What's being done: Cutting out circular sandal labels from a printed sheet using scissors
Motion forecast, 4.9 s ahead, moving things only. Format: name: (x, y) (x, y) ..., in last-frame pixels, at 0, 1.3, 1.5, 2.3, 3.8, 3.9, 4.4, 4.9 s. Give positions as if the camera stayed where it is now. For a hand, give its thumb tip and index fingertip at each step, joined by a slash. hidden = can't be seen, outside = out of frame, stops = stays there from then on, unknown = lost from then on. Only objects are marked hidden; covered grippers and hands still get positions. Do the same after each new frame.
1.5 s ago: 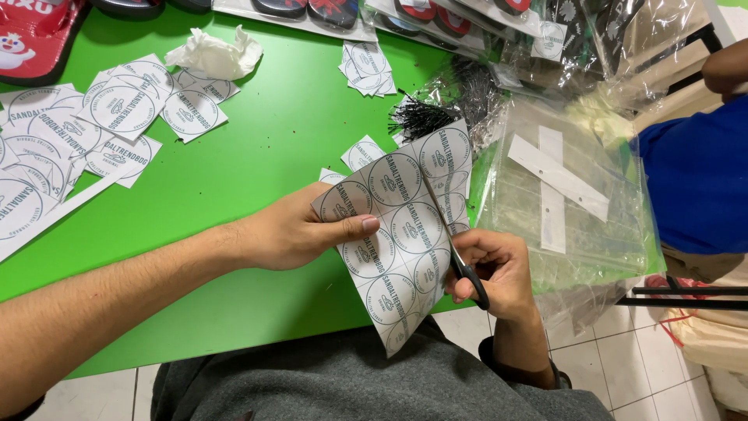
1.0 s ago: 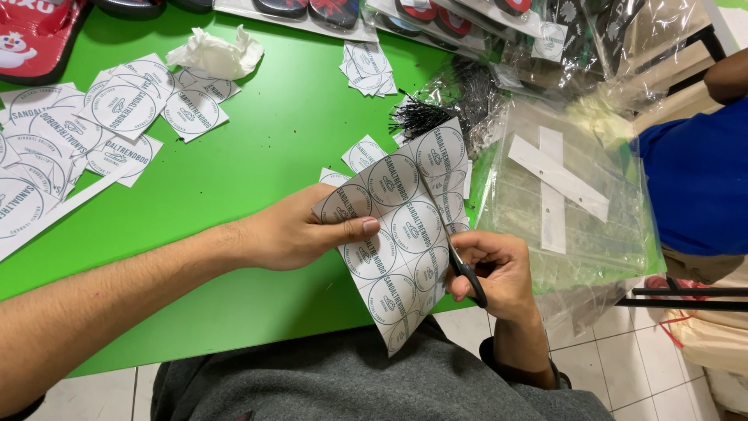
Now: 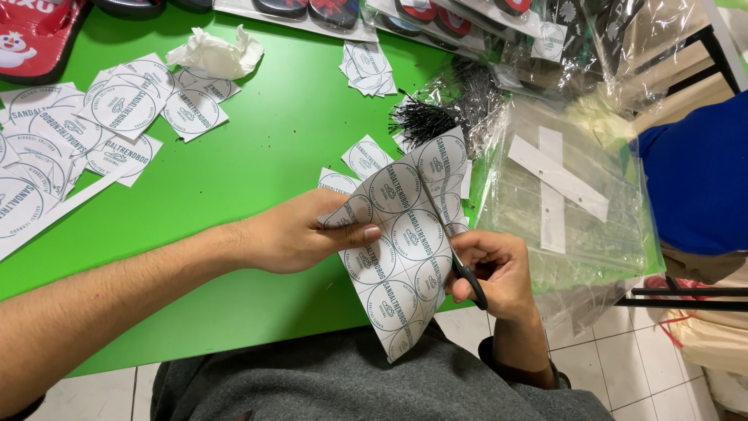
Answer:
left hand: (377, 228)/(385, 247) (378, 229)/(371, 253) (378, 228)/(367, 254) (385, 234)/(360, 261) (385, 229)/(350, 256) stops

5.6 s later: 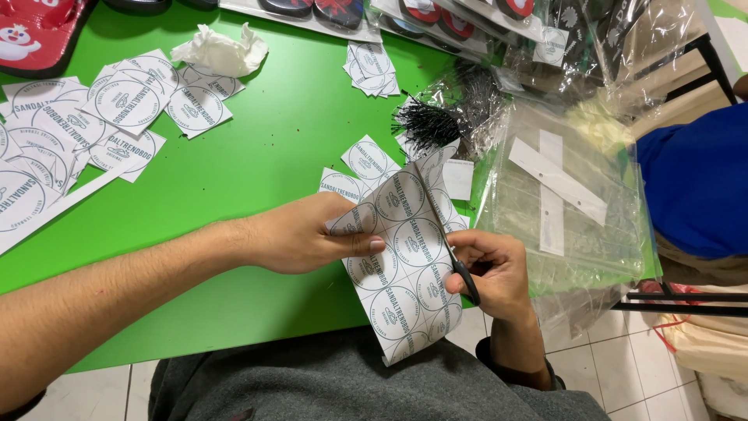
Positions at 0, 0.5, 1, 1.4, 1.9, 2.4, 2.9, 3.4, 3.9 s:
black-handled scissors: (448, 246) (449, 246) (451, 240) (461, 234) (456, 234) (460, 231) (438, 262) (430, 260) (430, 261)
printed sheet of round labels: (399, 260) (399, 262) (390, 238) (394, 232) (400, 203) (372, 152) (336, 114) (330, 115) (347, 108)
left hand: (392, 239)/(350, 257) (399, 239)/(361, 258) (380, 216)/(380, 219) (379, 270)/(394, 240) (379, 236)/(383, 216) (375, 191)/(373, 188) (346, 156)/(327, 118) (338, 151)/(327, 124) (346, 152)/(330, 118)
right hand: (446, 281)/(443, 243) (446, 278)/(442, 244) (429, 271)/(442, 237) (433, 261)/(447, 233) (431, 261)/(444, 233) (436, 263)/(445, 231) (438, 308)/(434, 272) (425, 306)/(423, 268) (426, 303)/(422, 267)

